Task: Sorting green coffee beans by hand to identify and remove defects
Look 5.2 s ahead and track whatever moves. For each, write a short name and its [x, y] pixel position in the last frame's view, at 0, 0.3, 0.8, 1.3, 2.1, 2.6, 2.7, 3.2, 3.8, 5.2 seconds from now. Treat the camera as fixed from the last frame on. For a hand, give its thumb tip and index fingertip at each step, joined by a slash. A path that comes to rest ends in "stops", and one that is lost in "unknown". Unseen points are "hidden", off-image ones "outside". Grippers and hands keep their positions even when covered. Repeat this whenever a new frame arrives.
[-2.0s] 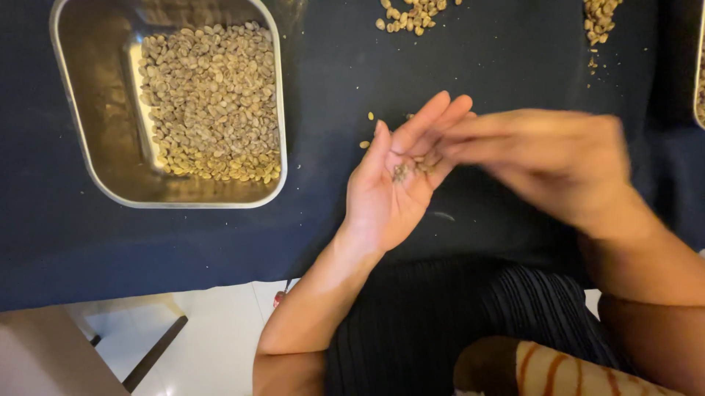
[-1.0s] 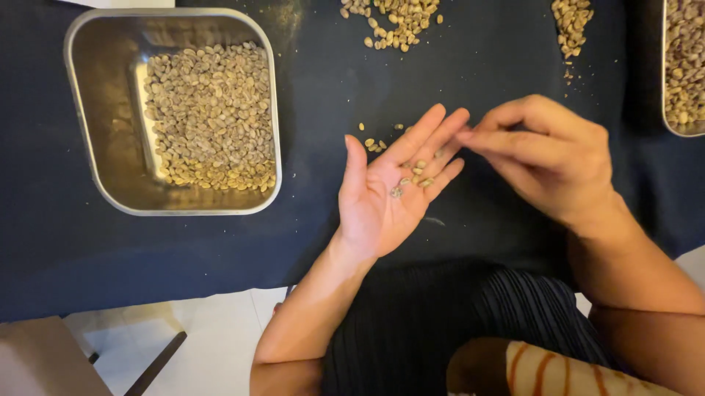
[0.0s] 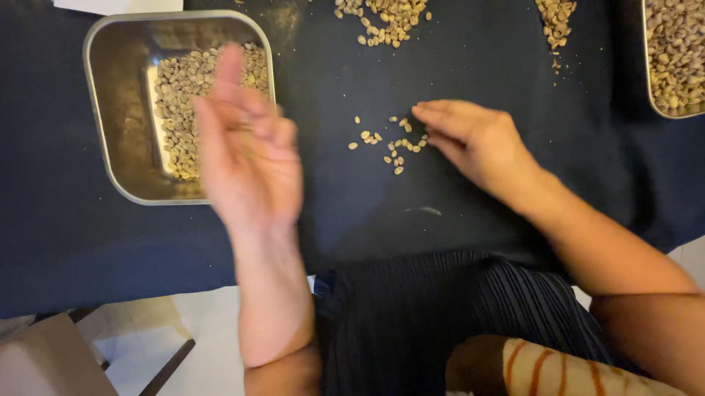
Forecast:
small bunch of green coffee beans: [372, 136] [372, 136] hidden hidden [395, 154] hidden hidden hidden hidden hidden
small bunch of green coffee beans: [399, 156] [399, 156] [399, 156] [399, 156] [399, 156] [399, 156] [399, 156] [393, 165] [386, 175] [390, 153]
left hand: [202, 102]/[233, 53] [253, 106]/[236, 70] [350, 108]/[355, 69] [364, 101]/[404, 80] [370, 116]/[413, 78] [309, 107]/[313, 60] [235, 107]/[201, 59] [366, 119]/[411, 98] [345, 122]/[415, 96] [343, 117]/[403, 89]
right hand: [429, 137]/[415, 111] [394, 135]/[367, 122] [428, 167]/[399, 153] [404, 156]/[389, 141] [420, 172]/[412, 163] [427, 161]/[416, 151] [429, 149]/[423, 145] [422, 173]/[413, 170] [390, 137]/[361, 126] [463, 132]/[450, 118]

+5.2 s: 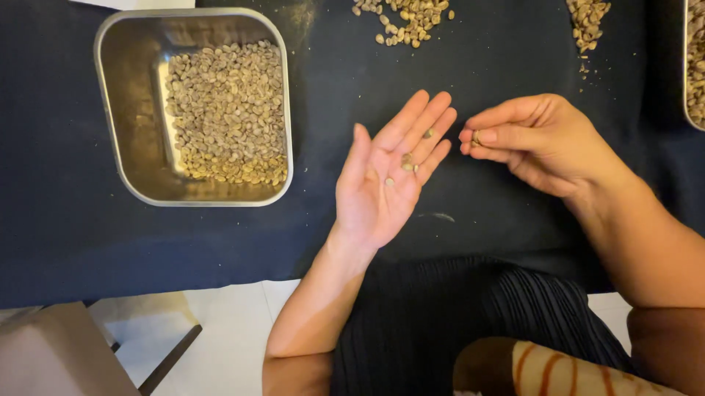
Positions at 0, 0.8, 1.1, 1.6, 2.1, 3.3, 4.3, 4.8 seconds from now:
small bunch of green coffee beans: [409, 164] [427, 172] [423, 182] [426, 182] [439, 176] [425, 171] [315, 168] [342, 160]
left hand: [360, 125]/[424, 95] [371, 126]/[456, 107] [387, 126]/[464, 116] [386, 127]/[467, 112] [378, 128]/[472, 113] [416, 181]/[446, 106] [270, 139]/[303, 92] [284, 118]/[349, 70]
right hand: [483, 140]/[470, 125] [460, 157]/[450, 143] [430, 174]/[413, 173] [443, 184]/[428, 172] [499, 134]/[497, 125] [492, 110]/[484, 97] [370, 164]/[363, 154] [389, 118]/[386, 114]

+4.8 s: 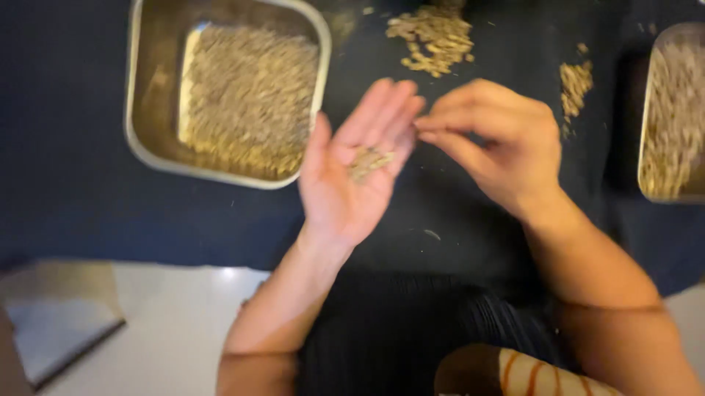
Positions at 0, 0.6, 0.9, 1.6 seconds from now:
small bunch of green coffee beans: [368, 163] [231, 126] hidden hidden
left hand: [321, 114]/[387, 86] [136, 78]/[224, 22] [108, 12]/outside [387, 126]/[417, 96]
right hand: [421, 133]/[419, 129] [463, 135]/[457, 134] [457, 133]/[451, 130] [489, 93]/[474, 80]

